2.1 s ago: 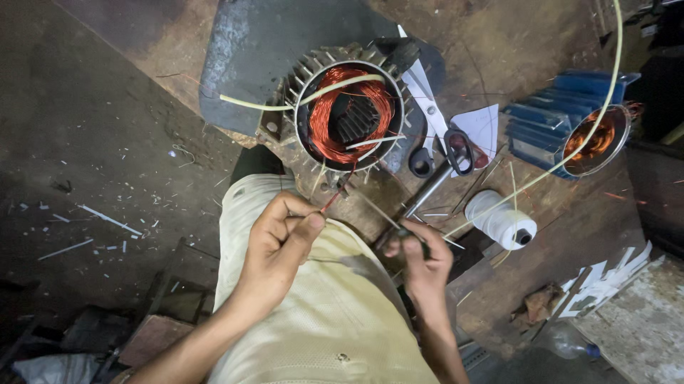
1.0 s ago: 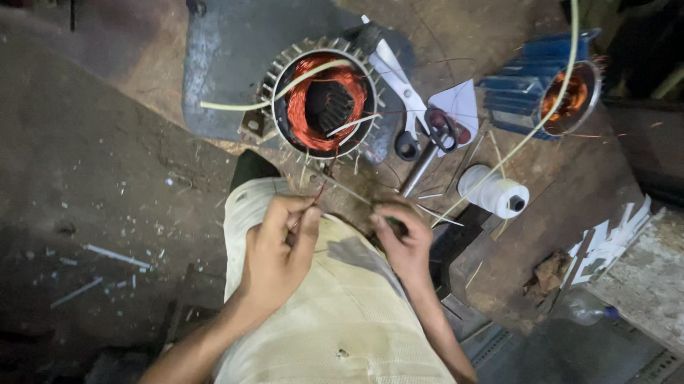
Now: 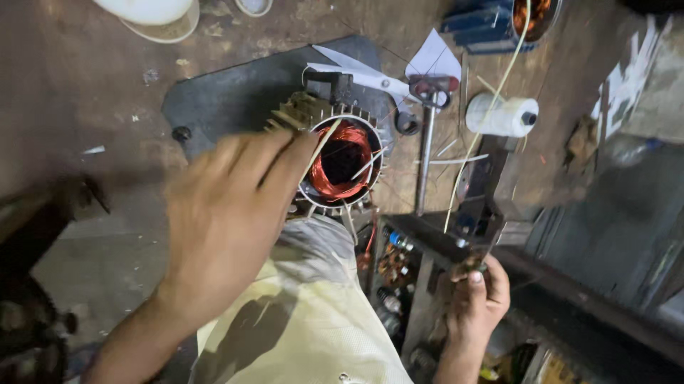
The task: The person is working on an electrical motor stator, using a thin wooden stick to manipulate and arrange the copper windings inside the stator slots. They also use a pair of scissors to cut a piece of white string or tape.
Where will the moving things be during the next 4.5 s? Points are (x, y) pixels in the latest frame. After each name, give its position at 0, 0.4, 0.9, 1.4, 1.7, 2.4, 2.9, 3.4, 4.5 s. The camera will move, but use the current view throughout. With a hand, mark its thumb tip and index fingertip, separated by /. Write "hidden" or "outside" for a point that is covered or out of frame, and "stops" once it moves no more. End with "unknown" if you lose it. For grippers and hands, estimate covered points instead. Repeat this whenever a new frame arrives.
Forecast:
green-handled screwdriver: (470, 262) (406, 191) (492, 243) (642, 241) (622, 202) (645, 220) (586, 242) hidden (567, 190)
brown rag: (581, 144) (581, 144) (581, 144) (581, 144) (596, 179) (604, 196) (595, 193) (643, 146) (437, 256)
left hand: (286, 185)/(301, 145) (340, 166)/(344, 138) (341, 180)/(367, 130) (543, 314)/(569, 291) (597, 277)/(642, 262) (621, 252)/(645, 228) (606, 216)/(593, 217) (661, 170)/(627, 174) outside/(468, 354)
right hand: (475, 274)/(483, 257) (410, 219)/(422, 201) (467, 260)/(480, 248) (613, 240)/(620, 239) (604, 195)/(608, 197) (610, 217)/(608, 217) (575, 252)/(585, 233) (556, 270)/(563, 248) (428, 246)/(447, 221)

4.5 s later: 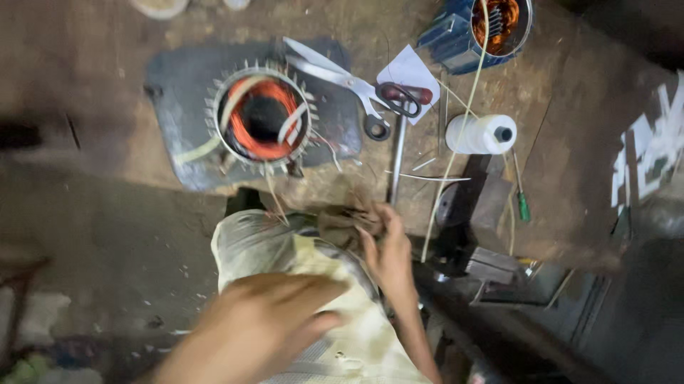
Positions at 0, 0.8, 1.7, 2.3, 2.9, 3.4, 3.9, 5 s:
brown rag: (348, 219) (345, 174) (391, 129) (427, 155) (372, 131) stops
white plastic bottle: (160, 6) (160, 6) (160, 6) (160, 6) outside (116, 5) outside outside
small white bottle cap: (236, 3) (236, 3) (236, 3) (236, 3) (236, 3) (242, 8) (456, 164) outside
left hand: (334, 325)/(334, 288) (153, 115)/(152, 118) (102, 42)/(81, 18) (192, 29)/outside (153, 13)/outside (149, 34)/outside (156, 13)/outside (142, 13)/outside
right hand: (361, 226)/(378, 200) (362, 158)/(364, 144) (395, 132)/(397, 103) (442, 164)/(446, 155) (351, 45)/(334, 22) (229, 14)/outside (431, 174)/(423, 107) outside

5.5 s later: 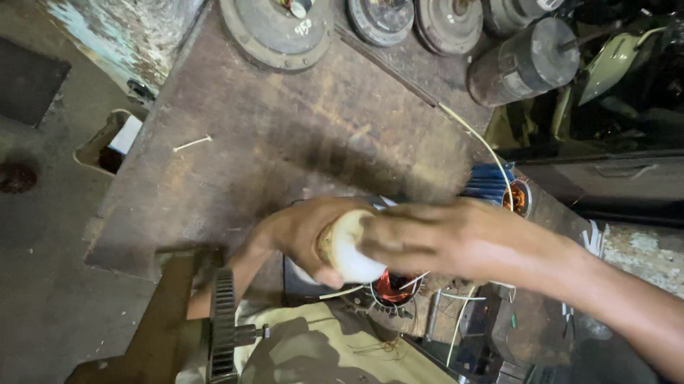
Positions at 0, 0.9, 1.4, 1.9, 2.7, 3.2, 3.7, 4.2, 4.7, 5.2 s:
grey motor stator with copper windings: (393, 286) (393, 286) (393, 286) (393, 286) (399, 264) (390, 269) (403, 269) stops
white plastic bottle: (348, 246) (344, 167) (312, 118) (268, 89) (285, 125) hidden hidden hidden hidden hidden
small white bottle cap: (371, 235) (363, 169) (323, 121) (298, 91) hidden hidden hidden hidden hidden hidden
long pale yellow insulation sleeve: (497, 162) (497, 162) (497, 162) (497, 162) (497, 162) (497, 162) (497, 162) (503, 242) (486, 302) (506, 309)
left hand: (356, 280)/(381, 215) (350, 201)/(338, 135) (327, 138)/(286, 82) (289, 112)/(227, 56) (354, 275)/(373, 224) (366, 308)/(341, 266) (431, 376)/(426, 347) outside/(398, 372) outside outside
right hand: (419, 260)/(372, 250) (358, 152)/(363, 123) (306, 107)/(346, 111) (340, 136)/(340, 103) (404, 314)/(412, 299) (426, 270)/(420, 263) (417, 356)/(410, 353) (485, 308)/(490, 298) (480, 336)/(484, 326) (488, 366)/(493, 345)

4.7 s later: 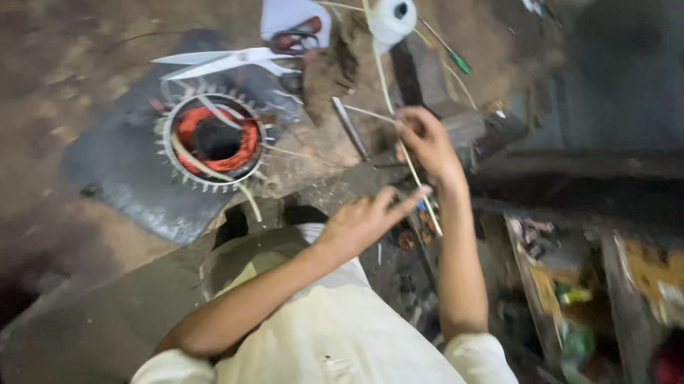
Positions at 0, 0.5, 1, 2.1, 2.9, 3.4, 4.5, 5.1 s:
long pale yellow insulation sleeve: (385, 91) (400, 93) (397, 104) (437, 27) (450, 138) (358, 183) (452, 196) (437, 105)
left hand: (374, 213)/(418, 192) (431, 223)/(450, 213) (448, 229)/(455, 211) (265, 183)/(259, 141) (258, 185)/(274, 144) (249, 188)/(275, 146) (473, 202)/(469, 185) (451, 123)/(440, 120)
right hand: (399, 132)/(401, 118) (426, 156)/(424, 131) (464, 249)/(464, 215) (260, 136)/(244, 116) (371, 174)/(367, 157) (364, 190)/(352, 195) (485, 205)/(485, 194) (421, 65)/(405, 49)

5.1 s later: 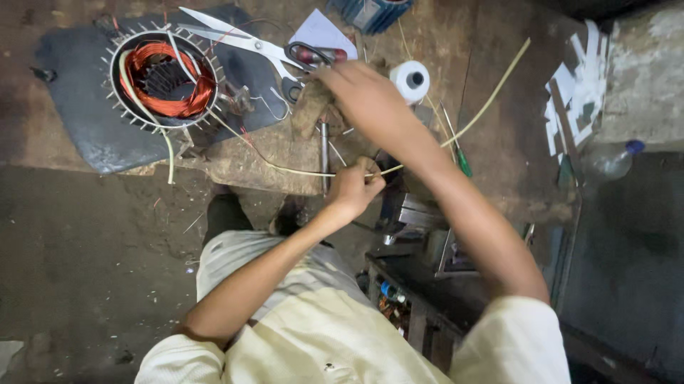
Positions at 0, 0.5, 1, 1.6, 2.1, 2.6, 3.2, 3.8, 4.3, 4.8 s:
black-handled scissors: (262, 47) (252, 47) (370, 125) (372, 227) (366, 194) (340, 126) stops
long pale yellow insulation sleeve: (401, 167) (432, 135) (380, 151) (409, 171) (389, 143) stops
short pale yellow sleeve piece: hidden hidden hidden hidden (279, 224) (329, 266) (351, 294) (400, 343) (393, 310) (390, 329)
left hand: (381, 179)/(374, 172) (377, 157)/(369, 152) (369, 154)/(364, 147) (367, 199)/(361, 189) (362, 241)/(354, 230) (290, 266)/(300, 288) (265, 224)/(307, 209) (282, 252)/(289, 243) (265, 257)/(282, 249) (261, 260)/(282, 249)
right hand: (344, 99)/(324, 74) (296, 88)/(286, 50) (417, 159)/(399, 121) (357, 288)/(356, 242) (345, 261)/(369, 198) (313, 285)/(307, 291) (313, 286)/(312, 280) (355, 285)/(363, 278) (326, 274)/(340, 268) (321, 274)/(334, 271)

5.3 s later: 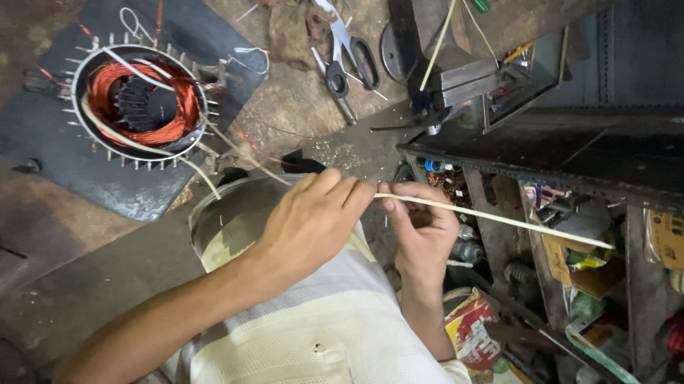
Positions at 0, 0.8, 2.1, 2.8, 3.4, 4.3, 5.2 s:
short pale yellow sleeve piece: (494, 218) (423, 226) (379, 243) (381, 212) (375, 270) (242, 195) (190, 201)
left hand: (354, 213)/(369, 188) (289, 203)/(309, 175) (209, 169)/(203, 134) (202, 129)/(196, 92) (223, 203)/(235, 158) (139, 215)/(107, 174) (101, 209)/(33, 165)
right hand: (389, 202)/(401, 190) (351, 198)/(354, 190) (297, 190)/(300, 175) (308, 175)/(311, 163) (303, 212)/(303, 199) (146, 138)/(121, 114) (132, 156)/(107, 122)

